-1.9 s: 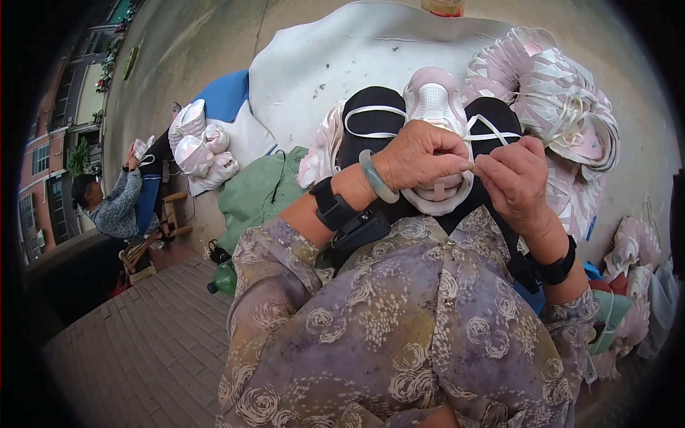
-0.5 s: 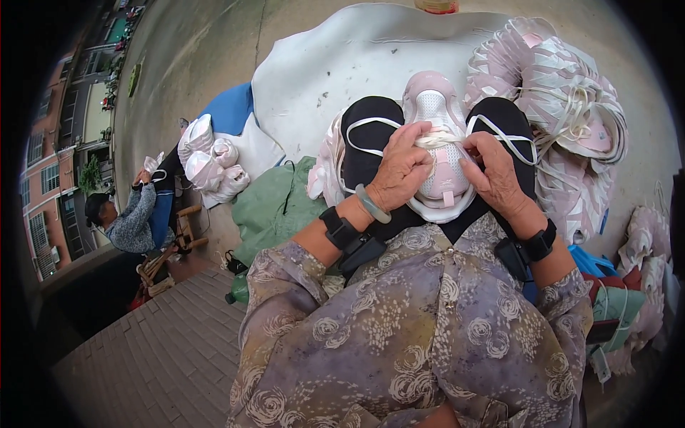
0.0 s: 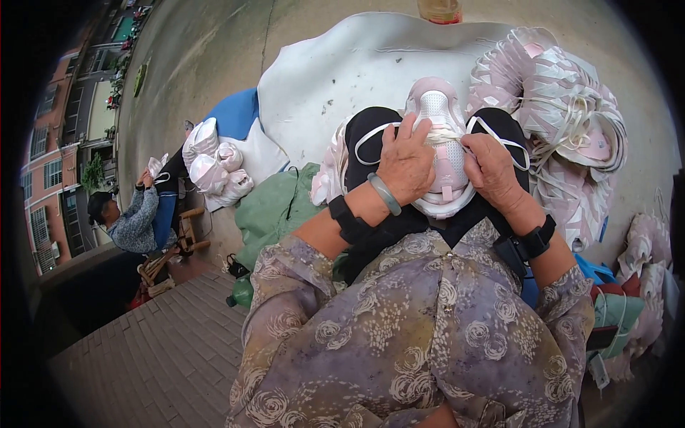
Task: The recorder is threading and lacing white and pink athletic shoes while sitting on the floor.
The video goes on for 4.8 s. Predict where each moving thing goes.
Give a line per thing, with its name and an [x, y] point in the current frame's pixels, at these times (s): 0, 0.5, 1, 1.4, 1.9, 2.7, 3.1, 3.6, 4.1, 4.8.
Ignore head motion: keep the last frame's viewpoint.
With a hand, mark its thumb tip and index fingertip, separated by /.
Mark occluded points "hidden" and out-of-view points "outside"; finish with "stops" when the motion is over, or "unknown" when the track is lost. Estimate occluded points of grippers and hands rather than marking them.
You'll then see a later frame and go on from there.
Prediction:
flat white shoelace: [443, 135] [446, 146] [446, 145] [451, 145] [456, 145] [447, 149] [452, 144] [438, 142] stops
left hand: [427, 162]/[424, 158] [432, 176]/[427, 174] [435, 171]/[433, 169] [439, 173]/[438, 168] [444, 165]/[444, 159] [429, 151]/[427, 141] [437, 150]/[435, 141] [349, 101]/[354, 92] [326, 103]/[336, 107] [411, 148]/[411, 145]
right hand: [469, 155]/[466, 141] [478, 168]/[472, 151] unknown

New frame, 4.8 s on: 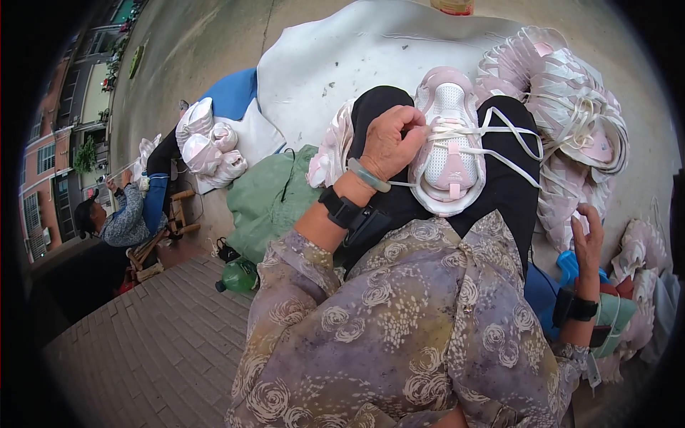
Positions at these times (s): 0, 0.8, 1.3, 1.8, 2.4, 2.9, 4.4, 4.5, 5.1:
flat white shoelace: [451, 132] [458, 134] [462, 134] [458, 133] [461, 134] [475, 135] [439, 136] [439, 136] [457, 135]
left hand: [422, 130]/[422, 128] [431, 160]/[443, 152] [434, 162]/[444, 152] [437, 154]/[446, 146] [425, 165]/[443, 151] [465, 148]/[466, 141] [267, 165]/[265, 164] [272, 178]/[268, 178] [433, 149]/[430, 139]
right hand: [578, 219]/[581, 208] [477, 158]/[489, 184] [481, 138]/[494, 156] [483, 132]/[490, 133] [479, 168]/[495, 163] [474, 166]/[484, 136] [485, 165]/[479, 140] [484, 166]/[479, 141] [481, 135]/[481, 140]

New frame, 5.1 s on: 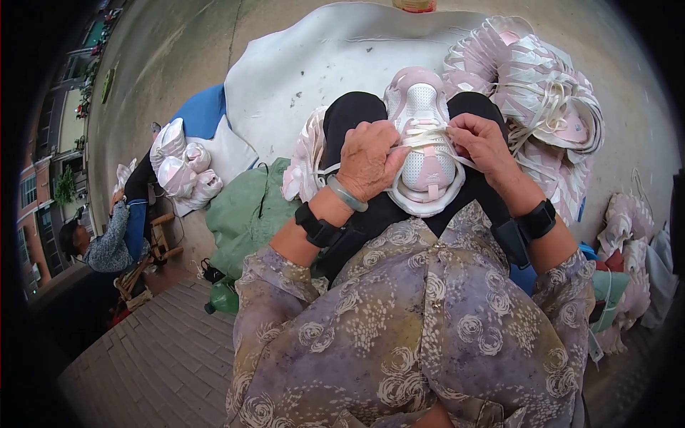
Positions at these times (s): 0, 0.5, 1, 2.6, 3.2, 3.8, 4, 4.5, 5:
flat white shoelace: [425, 135] [429, 136] [422, 139] [440, 137] [426, 132] [480, 134] [426, 129] stops
left hand: [402, 151]/[398, 141] [412, 157]/[417, 141] [362, 163]/[363, 160] [424, 147]/[429, 142] [472, 173]/[483, 163] [476, 128]/[487, 111] [441, 71]/[444, 53] [438, 58]/[436, 40] [463, 70]/[460, 48]
right hand: [449, 132]/[450, 136] [452, 128]/[457, 137] [444, 154]/[443, 128] unknown

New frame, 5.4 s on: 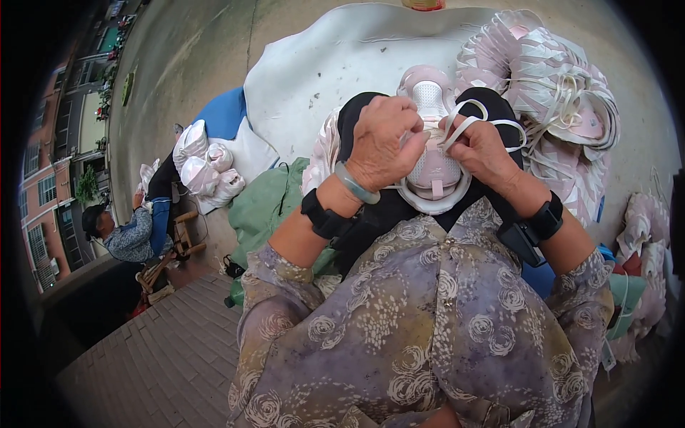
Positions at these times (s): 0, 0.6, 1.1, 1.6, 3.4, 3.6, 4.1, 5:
left hand: [422, 133]/[421, 124] [425, 155]/[425, 145] [340, 147]/[339, 143] [333, 163]/[329, 147] [249, 165]/[255, 174] [339, 163]/[346, 184] [397, 138]/[403, 137] [388, 139]/[391, 144]
right hand: [452, 146]/[443, 131] [446, 147]/[444, 141] [505, 118]/[489, 114] [528, 179]/[532, 155] [591, 169]/[584, 175] [506, 161]/[498, 170] [475, 142]/[471, 142] [474, 148]/[472, 144]

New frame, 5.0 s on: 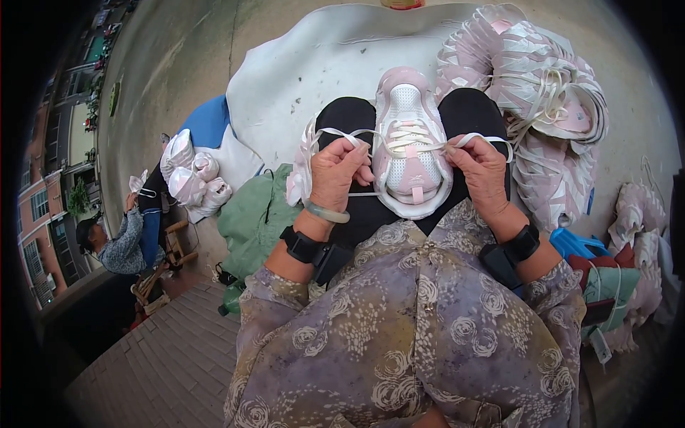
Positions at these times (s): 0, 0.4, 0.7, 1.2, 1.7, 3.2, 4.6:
left hand: [363, 147]/[367, 151] [369, 151]/[376, 151] [374, 152]/[377, 159] [384, 158]/[379, 159] [394, 160]/[380, 146] [388, 155]/[379, 147] [401, 158]/[399, 152]
right hand: [452, 150]/[451, 146] [444, 157]/[446, 154] [451, 158]/[456, 157] [446, 170]/[455, 162] [441, 164]/[454, 158] [532, 212]/[533, 205] [485, 187]/[488, 175]

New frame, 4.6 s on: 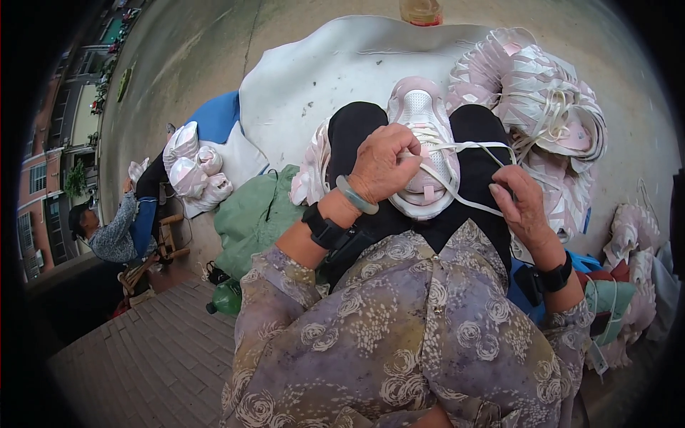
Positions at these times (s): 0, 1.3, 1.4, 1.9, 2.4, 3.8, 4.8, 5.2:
flat white shoelace: [432, 146] [424, 148] [419, 147] [421, 147] [424, 151] [416, 146] [420, 142] [417, 140]
left hand: [416, 159]/[414, 152] [386, 171]/[382, 174] [323, 176]/[318, 181] [372, 167]/[371, 154] [352, 193]/[347, 197] [331, 170]/[331, 166] [276, 120]/[279, 136] [359, 132]/[364, 144]
right hand: [494, 192]/[497, 180] [452, 170]/[450, 151] [453, 170]/[451, 151] [454, 162]/[462, 142] [459, 180]/[468, 163] [491, 114]/[483, 106] [551, 141]/[544, 143] [468, 151]/[466, 153]

